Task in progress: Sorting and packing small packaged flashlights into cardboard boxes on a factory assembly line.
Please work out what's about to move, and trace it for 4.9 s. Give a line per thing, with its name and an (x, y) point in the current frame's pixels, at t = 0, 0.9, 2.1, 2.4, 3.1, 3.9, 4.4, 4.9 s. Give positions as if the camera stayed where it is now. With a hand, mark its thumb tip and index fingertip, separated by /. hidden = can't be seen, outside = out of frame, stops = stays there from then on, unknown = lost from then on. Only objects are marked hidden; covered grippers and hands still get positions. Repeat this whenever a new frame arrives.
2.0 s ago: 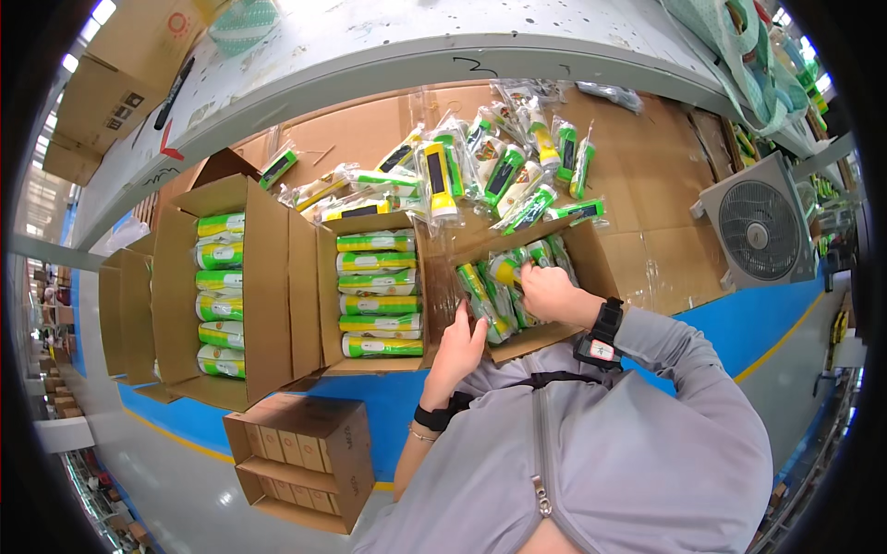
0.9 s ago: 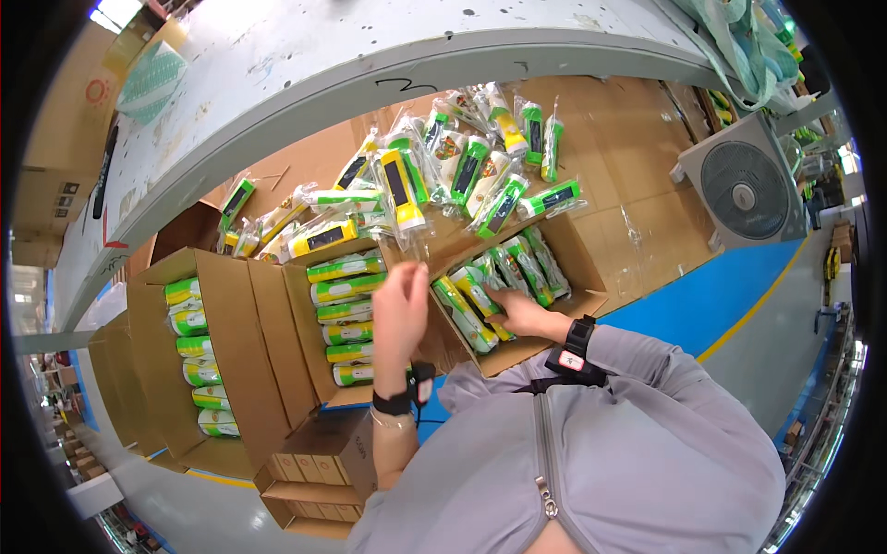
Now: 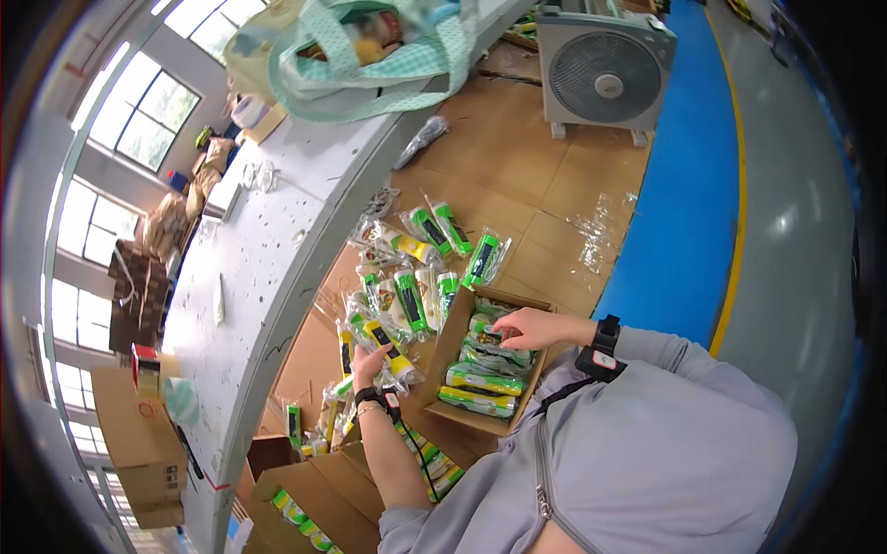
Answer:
bagged yellow solar flashlight: (388, 350) (513, 361) (497, 353) (498, 358) (490, 353) (497, 367) (487, 363) (475, 363)
bagged yellow solar flashlight: hidden hidden hidden hidden hidden hidden (379, 334) (475, 381)
left hand: (391, 344)/(379, 345) (526, 391)/(530, 381) (491, 407)/(454, 403) (491, 410)/(464, 407) (351, 398)/(349, 392) (416, 376)/(407, 359) (397, 348)/(378, 330) (471, 410)/(430, 371)
right hand: (506, 342)/(497, 328) (499, 360)/(498, 362) (508, 355)/(506, 358) (490, 340)/(478, 333) (496, 366)/(506, 350) (499, 381)/(510, 365) (495, 371)/(500, 356) (511, 387)/(477, 365)

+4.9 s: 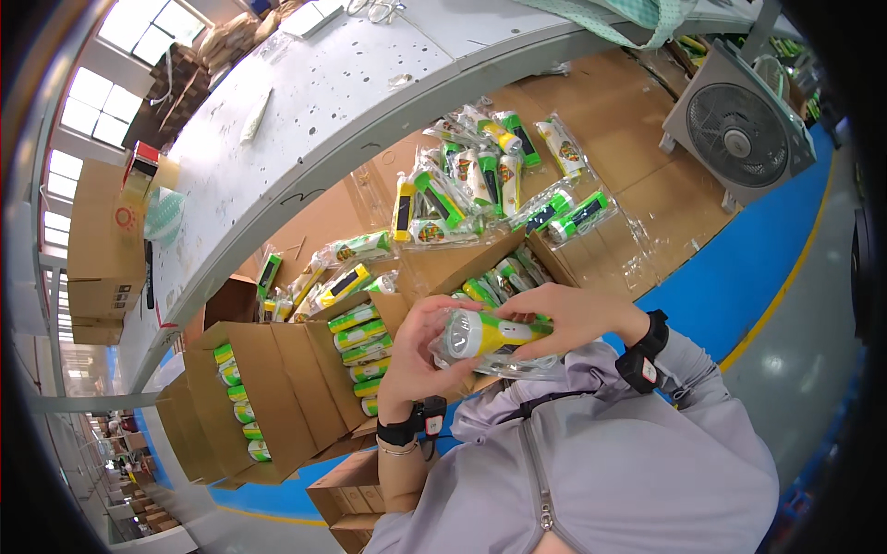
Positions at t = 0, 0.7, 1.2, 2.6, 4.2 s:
bagged yellow solar flashlight: (495, 334) (516, 380) (516, 379) (515, 284) (511, 293)
bagged green solar flashlight: (579, 216) (579, 216) (579, 216) (579, 216) (606, 242)
left hand: (476, 362)/(457, 301) (481, 367)/(469, 348) (479, 357)/(466, 343) (423, 327)/(415, 319) (531, 309)/(527, 296)
right hand: (525, 359)/(500, 316) (531, 394)/(514, 382) (525, 403)/(519, 376) (503, 292)/(526, 285) (607, 275)/(606, 247)

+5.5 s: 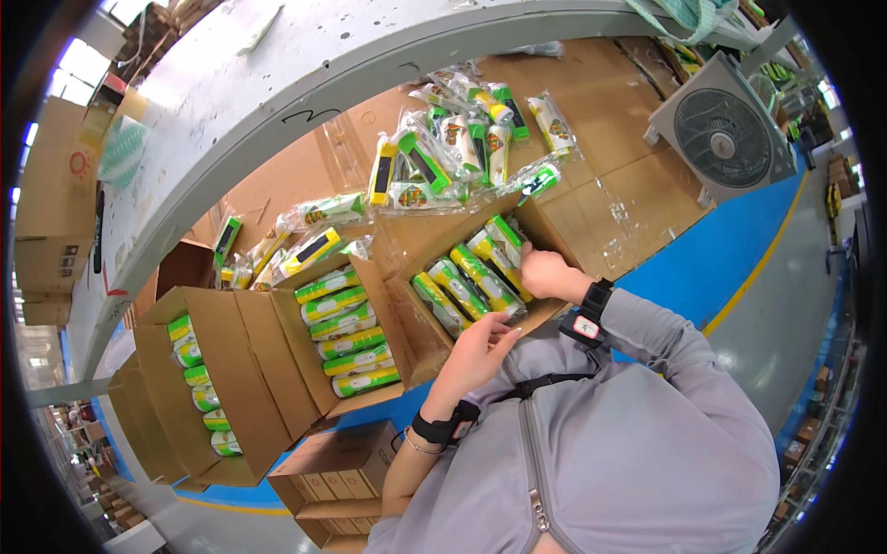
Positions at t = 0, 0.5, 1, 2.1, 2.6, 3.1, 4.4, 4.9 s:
bagged yellow solar flashlight: (484, 278) (484, 278) (467, 272) stops
bagged yellow solar flashlight: (498, 263) (498, 263) (482, 253) (480, 262) stops
bagged green solar flashlight: (507, 241) (511, 245) (519, 237) (497, 266) (503, 278) (511, 273) (498, 257) (501, 259)
bagged green solar flashlight: (534, 181) (534, 181) (534, 181) (534, 181) (534, 181) (517, 188) (515, 240) (525, 258)
left hand: (516, 332)/(507, 318) (502, 312)/(496, 299) (518, 304)/(520, 283) (499, 307)/(498, 300) (494, 304)/(500, 280) (521, 316)/(510, 297) (513, 323)/(524, 298) (515, 318)/(528, 293)
right hand: (521, 274)/(531, 257) (521, 279)/(534, 263) (535, 270)/(549, 256) (518, 311)/(513, 301) (552, 227)/(542, 229) (507, 185)/(514, 193) (520, 265)/(517, 220) (547, 303)/(549, 286)

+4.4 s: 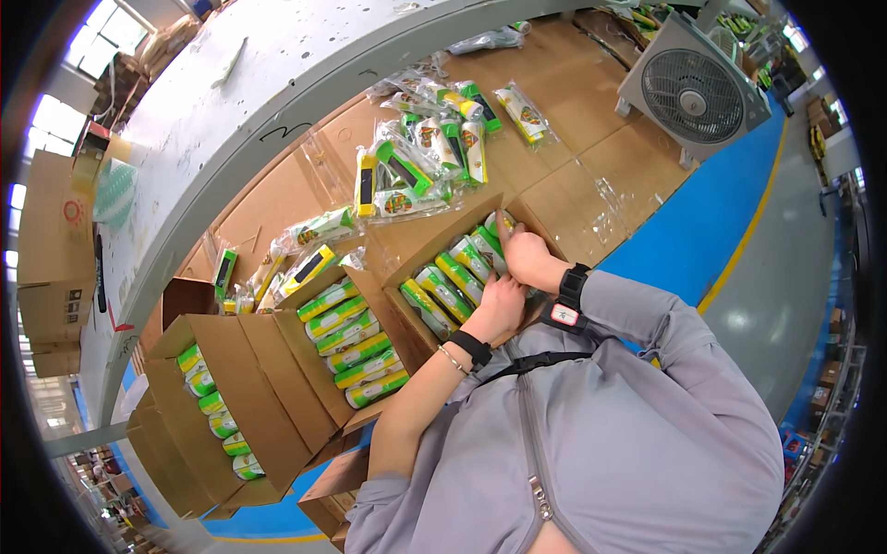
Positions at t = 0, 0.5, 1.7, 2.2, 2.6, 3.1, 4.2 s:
bagged green solar flashlight: (503, 230) (514, 245) (501, 245) (518, 244) stops
left hand: (515, 312)/(521, 286) (516, 307)/(525, 280) (508, 303)/(460, 266) (492, 332)/(470, 289) (494, 333)/(472, 306) (489, 334)/(463, 301) (487, 288)/(405, 300)
right hand: (512, 254)/(502, 210) (544, 286)/(543, 269) (524, 293)/(523, 291) (602, 231)/(597, 227) (609, 224)/(603, 221) (598, 238)/(593, 233) (612, 235)/(607, 232)

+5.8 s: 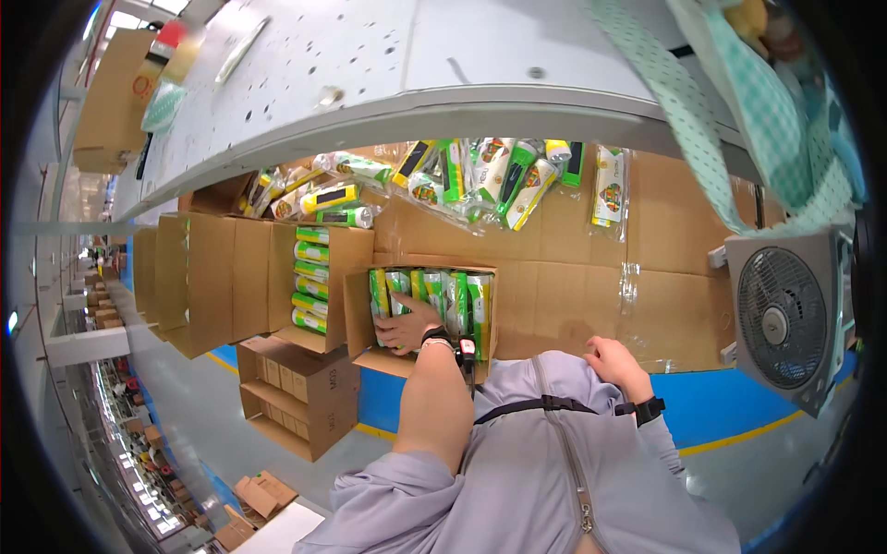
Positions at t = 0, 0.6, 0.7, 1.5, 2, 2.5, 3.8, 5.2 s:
open cardboard packing box: (423, 317) (423, 317) (423, 317) (423, 317) (431, 314) (432, 307) (257, 313) (259, 317)
bagged green-yellow flashlight: (399, 288) (399, 288) (399, 288) (399, 288) (404, 307) (407, 301) (275, 327) (283, 332)
bagged yellow solar flashlight: (419, 287) (419, 287) (419, 287) (419, 287) (423, 309) (428, 303) (275, 305) (278, 313)
bagged yellow solar flashlight: (437, 294) (437, 294) (437, 294) (437, 294) (440, 312) (446, 305) (263, 289) (264, 298)
bagged green solar flashlight: (457, 302) (457, 302) (457, 302) (457, 302) (460, 315) (464, 308) (255, 272) (256, 285)
bagged green solar flashlight: (480, 313) (480, 313) (480, 313) (480, 313) (475, 325) (471, 320) (217, 277) (222, 290)
left hand: (393, 294)/(374, 319) (397, 291)/(381, 312) (395, 290)/(378, 307) (420, 274)/(383, 273) (375, 292)/(363, 289) (377, 305)/(373, 314) (298, 378)/(307, 390) (283, 380)/(294, 397)
right hand: (588, 357)/(590, 348) (582, 349)/(584, 335) (581, 352)/(584, 338) (576, 348)/(579, 337) (490, 330)/(514, 316) (519, 307)/(530, 307) (268, 216)/(277, 204) (266, 223)/(276, 209)

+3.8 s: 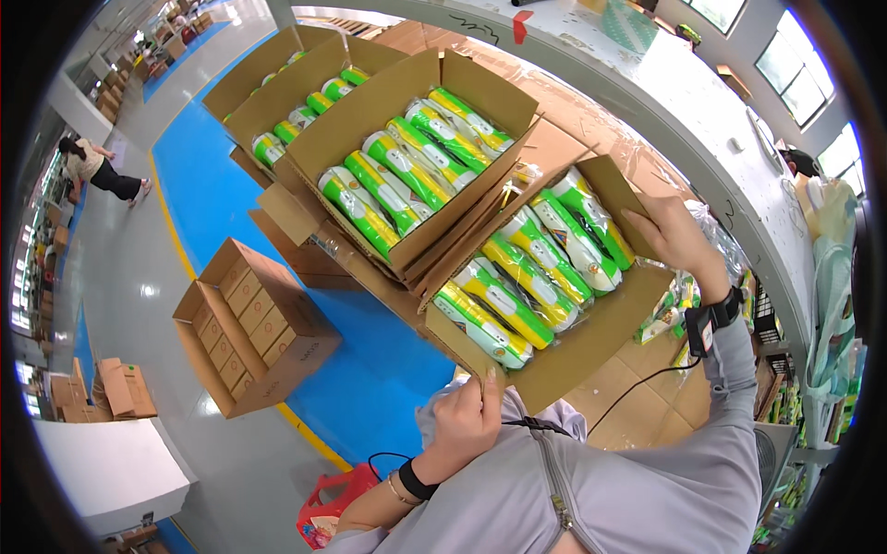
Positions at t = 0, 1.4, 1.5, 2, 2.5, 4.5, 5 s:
open cardboard packing box: (538, 280) (503, 280) (508, 276) (521, 260) (522, 265) (513, 331) (486, 320)
bagged green-yellow flashlight: (504, 303) (480, 309) (484, 302) (494, 288) (490, 297) (482, 351) (456, 344)
bagged yellow solar flashlight: (529, 281) (497, 287) (502, 284) (511, 270) (508, 278) (501, 334) (477, 326)
bagged yellow solar flashlight: (549, 259) (514, 263) (519, 261) (527, 247) (522, 256) (518, 319) (489, 306)
bagged green solar flashlight: (575, 242) (535, 247) (539, 244) (548, 231) (542, 239) (539, 302) (513, 291)
bagged green solar flashlight: (596, 219) (552, 225) (556, 225) (566, 211) (558, 219) (549, 277) (525, 266)
bagged yellow solar flashlight: (533, 209) (533, 209) (533, 209) (533, 209) (533, 209) (533, 209) (567, 226)
left hand: (494, 377)/(486, 396) (462, 368)/(451, 396) (467, 358)/(458, 384) (473, 335)/(460, 362) (457, 352)/(449, 373) (442, 420)/(413, 402) (429, 418)/(398, 403)
right hand: (631, 218)/(639, 216) (568, 200)/(571, 196) (572, 200)/(574, 196) (561, 196)/(563, 193) (560, 163)/(557, 187) (455, 160)/(461, 141) (529, 210)/(522, 189)

